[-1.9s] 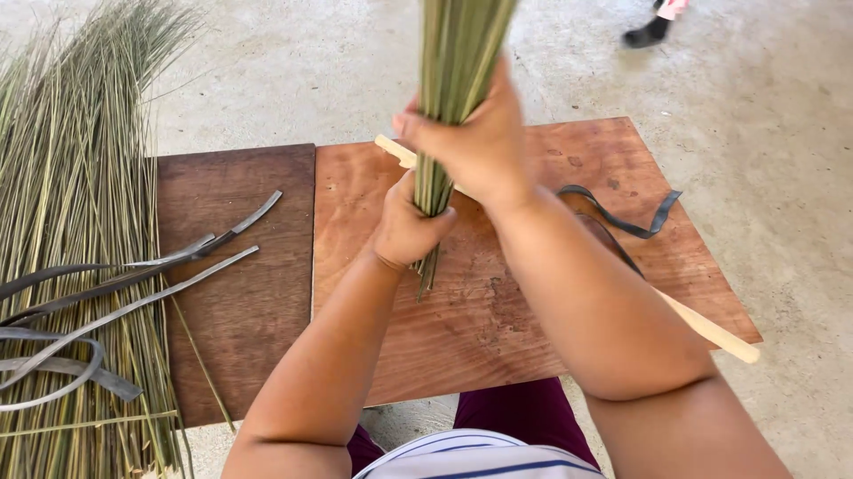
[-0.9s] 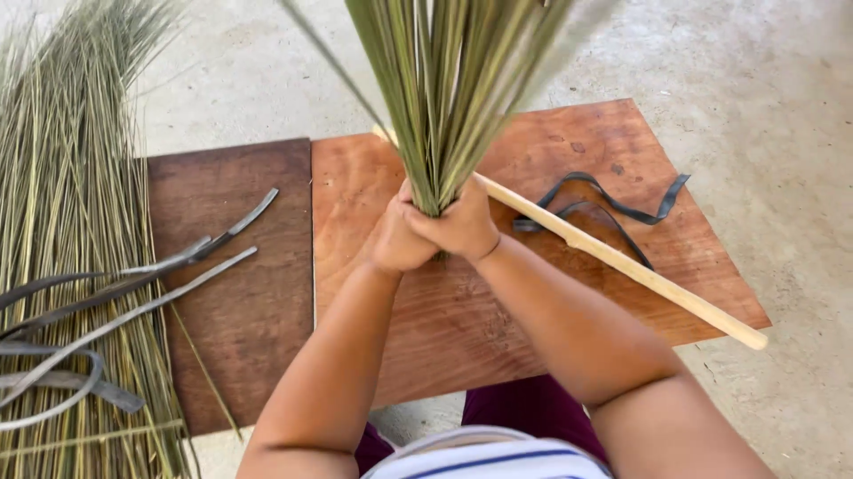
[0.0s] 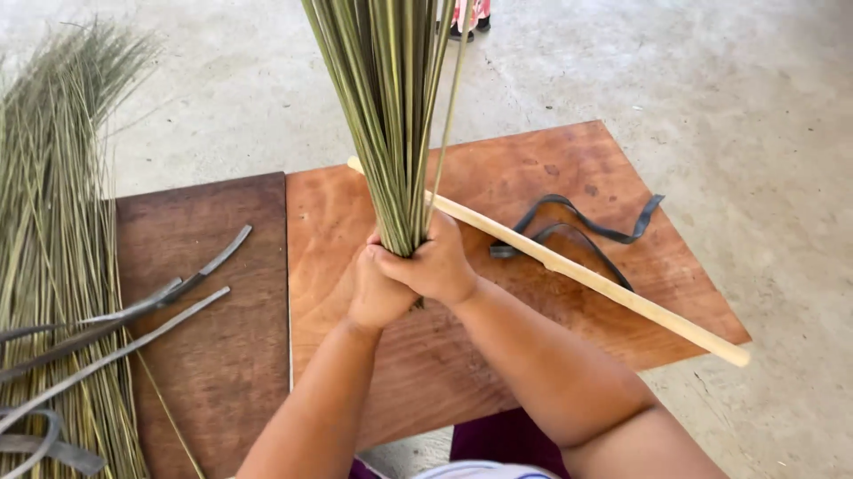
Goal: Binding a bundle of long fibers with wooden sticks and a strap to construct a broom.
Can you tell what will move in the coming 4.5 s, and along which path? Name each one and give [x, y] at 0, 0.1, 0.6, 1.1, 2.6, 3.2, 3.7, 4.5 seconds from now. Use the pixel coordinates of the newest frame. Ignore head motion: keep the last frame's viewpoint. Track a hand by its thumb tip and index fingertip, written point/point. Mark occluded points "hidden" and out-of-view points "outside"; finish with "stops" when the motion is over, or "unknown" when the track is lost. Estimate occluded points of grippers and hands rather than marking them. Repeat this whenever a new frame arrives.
bundle of long green fibers: [391, 140] [381, 142] [301, 116] [295, 103] [325, 166] [284, 181] [299, 180] [323, 173]
straight knobby wooden stick: [546, 257] [546, 257] [546, 257] [546, 257] [546, 257] [548, 225] [600, 222] [593, 219]
black rubber strap: [580, 220] [580, 220] [580, 220] [580, 220] [580, 220] [580, 220] [615, 202] [599, 197]
left hand: [428, 262]/[423, 233] [422, 259]/[414, 234] [412, 265]/[413, 253] [412, 268]/[411, 250] [425, 237]/[405, 214] [390, 239]/[377, 229] [395, 240]/[384, 227] [401, 243]/[393, 228]
right hand: [378, 243]/[383, 230] [372, 249]/[374, 237] [368, 252]/[368, 232] [372, 258]/[374, 238] [435, 302]/[427, 285] [521, 220]/[529, 204] [523, 203]/[546, 169] [835, 231]/[837, 240]

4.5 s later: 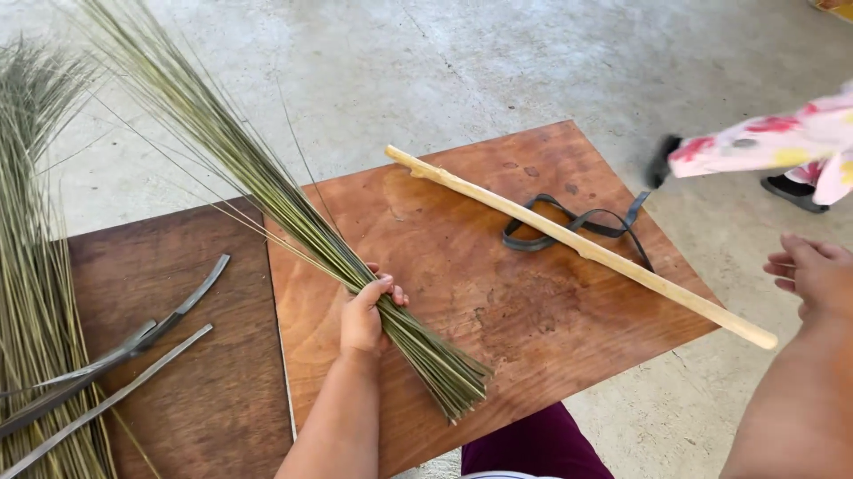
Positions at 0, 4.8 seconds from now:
bundle of long green fibers: [296, 216] [380, 234]
left hand: [386, 281]/[375, 266] [425, 267]/[418, 254]

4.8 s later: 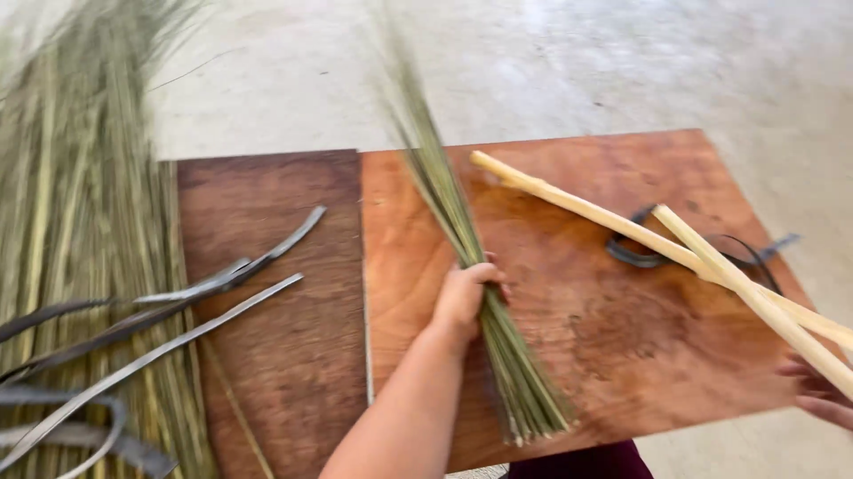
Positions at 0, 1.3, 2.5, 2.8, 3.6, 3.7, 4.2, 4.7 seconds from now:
bundle of long green fibers: [456, 226] [387, 195] [255, 122] [256, 114] [266, 112] [248, 119] [308, 129] [326, 122]
curved pale wooden stick: [760, 299] [823, 259] [573, 377] [572, 368] [600, 387] [613, 381] [629, 346] [628, 360]
left hand: [496, 271]/[489, 255] [416, 228]/[416, 208] [323, 131]/[312, 125] [332, 132]/[315, 122] [341, 121]/[334, 118] [320, 122]/[316, 118] [288, 81]/[284, 95] [329, 91]/[326, 90]

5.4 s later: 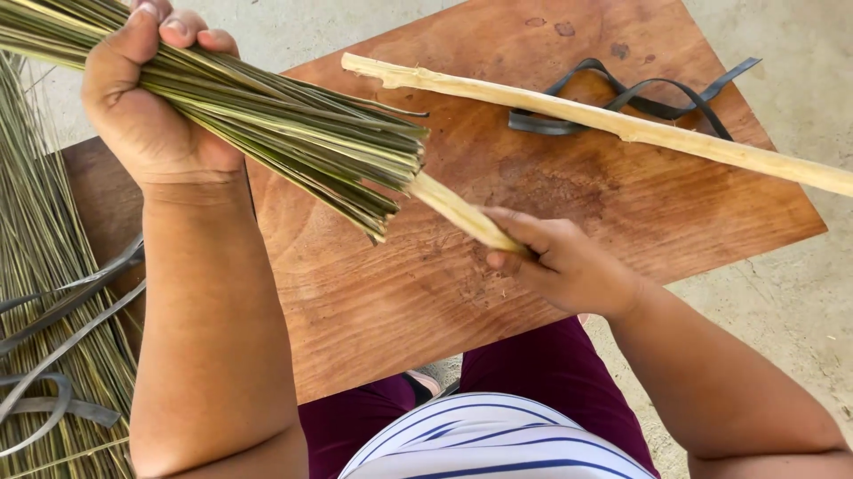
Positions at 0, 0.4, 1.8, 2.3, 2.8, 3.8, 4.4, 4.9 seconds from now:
bundle of long green fibers: [180, 77] [169, 92] [86, 143] [18, 124] [74, 117] [85, 61] [63, 48] [41, 34]
curved pale wooden stick: [496, 237] [477, 234] [472, 149] [502, 180] [537, 216] [493, 217] [393, 101] [396, 152]
left hand: [142, 16]/[141, 22] [129, 34]/[132, 39] [60, 118]/[69, 116] outside/[20, 67] [57, 82]/[61, 69] [153, 54]/outside unknown
right hand: [490, 257]/[473, 207] [462, 251]/[441, 195] [621, 130]/[582, 131] unknown

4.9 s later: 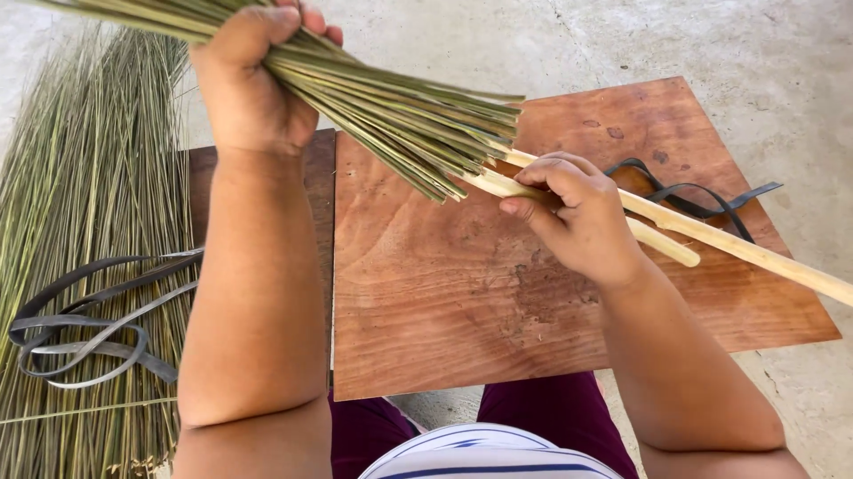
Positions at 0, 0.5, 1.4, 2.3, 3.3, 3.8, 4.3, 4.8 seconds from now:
bundle of long green fibers: [293, 60] [275, 95] [353, 216] [389, 263] [398, 262] [395, 263] stops
curved pale wooden stick: [507, 188] [689, 242] [678, 283] [707, 270] [697, 263] [654, 280] [692, 267] [651, 274]
left hand: [285, 12]/[282, 4] [367, 95]/[320, 55] [489, 328]/[475, 291] [484, 267]/[483, 259] [470, 261]/[469, 255] [467, 264]/[468, 257] [460, 262]/[458, 257] [462, 266]/[456, 261]
right hand: [502, 204]/[523, 181] [415, 194]/[427, 20] [538, 254]/[535, 241] [541, 268]/[537, 261] [652, 209]/[607, 201] [724, 210]/[671, 173] [644, 225]/[615, 191] [659, 187]/[664, 174]

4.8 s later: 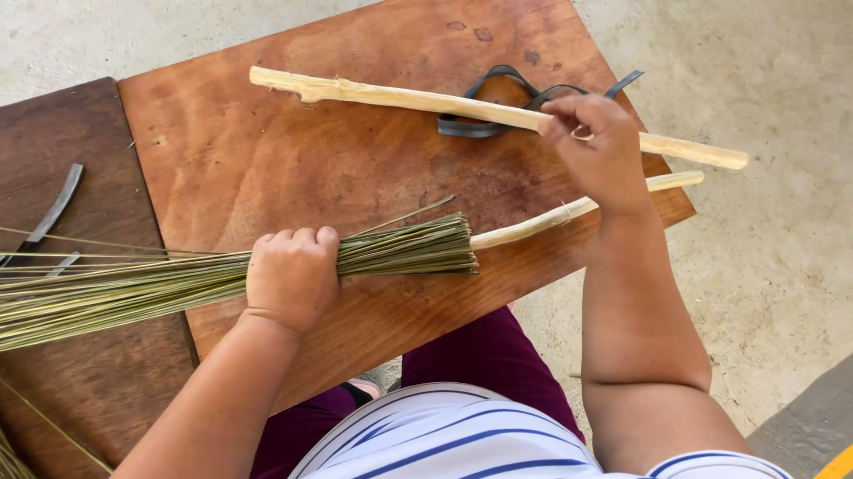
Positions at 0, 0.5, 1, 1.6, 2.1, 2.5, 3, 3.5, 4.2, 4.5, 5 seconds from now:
bundle of long green fibers: [229, 275] [227, 275] [204, 262] [205, 240] [202, 240] [183, 255] [212, 258] [200, 284] [243, 251] [230, 258] [238, 250]
straight knobby wooden stick: [501, 114] [501, 114] [476, 82] [435, 29] stops
curved pale wooden stick: [533, 226] [524, 232] [531, 224] [568, 140] [561, 144] [549, 117] [602, 104] [601, 83] [598, 90] stops
black rubber strap: [536, 97] [546, 103] [517, 205] [484, 324] [501, 285] [445, 364] [443, 362] [440, 346] [437, 333] stops
left hand: [332, 254]/[323, 251] [326, 259]/[320, 253] [327, 242]/[327, 236] [324, 208]/[326, 205] [327, 208]/[328, 208] [349, 197]/[349, 188] [384, 208]/[371, 183] [381, 224]/[384, 115] [387, 201]/[384, 160] [398, 200]/[387, 166] [375, 150]/[354, 146]
right hand: [531, 131]/[534, 115] [451, 136]/[457, 125] unknown

